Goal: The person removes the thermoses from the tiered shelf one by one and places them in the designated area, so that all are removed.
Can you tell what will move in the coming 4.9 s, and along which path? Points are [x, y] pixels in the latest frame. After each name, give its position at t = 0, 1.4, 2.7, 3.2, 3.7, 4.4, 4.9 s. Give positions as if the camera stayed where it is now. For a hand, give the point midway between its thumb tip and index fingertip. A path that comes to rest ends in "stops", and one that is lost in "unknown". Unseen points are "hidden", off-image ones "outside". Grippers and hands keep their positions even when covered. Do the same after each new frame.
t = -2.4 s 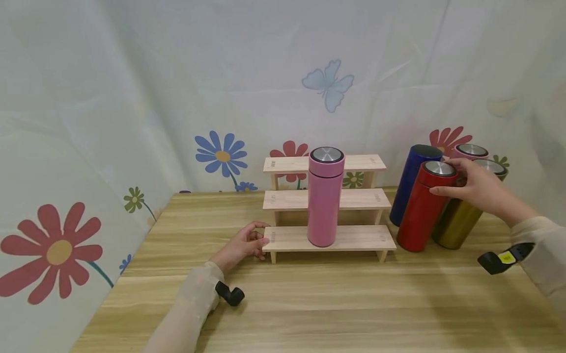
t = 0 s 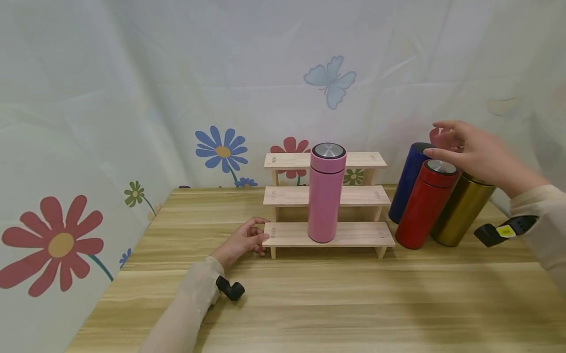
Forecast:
pink thermos with silver lid: [325, 193] [325, 193] [326, 194] [329, 193] [340, 184] [374, 170] [405, 170]
right hand: [419, 138] [343, 156] [322, 157] [330, 156] [340, 144] [373, 126] [406, 128]

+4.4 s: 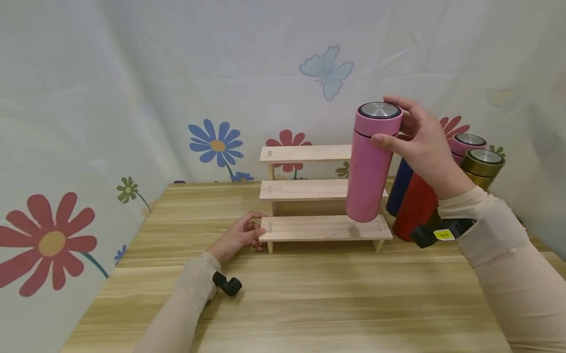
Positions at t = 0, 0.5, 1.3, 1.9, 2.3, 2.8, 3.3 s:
pink thermos with silver lid: [371, 164] [401, 164] [439, 185] [454, 204] [459, 210] [465, 216] [466, 216]
right hand: [371, 119] [404, 120] [442, 143] [460, 164] [466, 170] [473, 179] [476, 181]

